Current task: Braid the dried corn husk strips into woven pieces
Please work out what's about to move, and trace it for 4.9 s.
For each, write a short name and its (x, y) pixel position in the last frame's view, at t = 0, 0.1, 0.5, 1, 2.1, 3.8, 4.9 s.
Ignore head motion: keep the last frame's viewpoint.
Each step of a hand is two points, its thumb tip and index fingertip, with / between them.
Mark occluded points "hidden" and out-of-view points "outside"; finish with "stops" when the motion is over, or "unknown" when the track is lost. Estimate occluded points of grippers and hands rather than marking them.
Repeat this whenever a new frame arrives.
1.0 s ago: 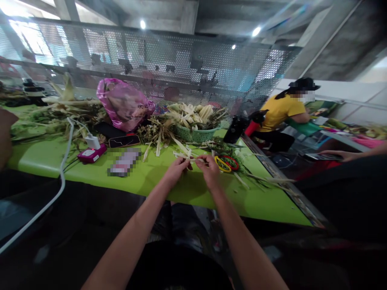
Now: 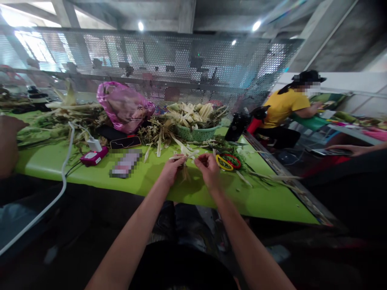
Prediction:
pale corn husk strip braid: (187, 160) (187, 161) (188, 161) (186, 161) (192, 164) (189, 165) (197, 163)
left hand: (187, 158)/(185, 158) (186, 157)/(184, 157) (191, 159)/(188, 158) (188, 157)/(185, 161) (195, 162)/(191, 164) unknown
right hand: (196, 160)/(200, 158) (191, 164)/(195, 160) (190, 166)/(190, 161) (191, 165)/(187, 163) (198, 160)/(198, 162) (192, 164)/(192, 163) (202, 159)/(202, 161)

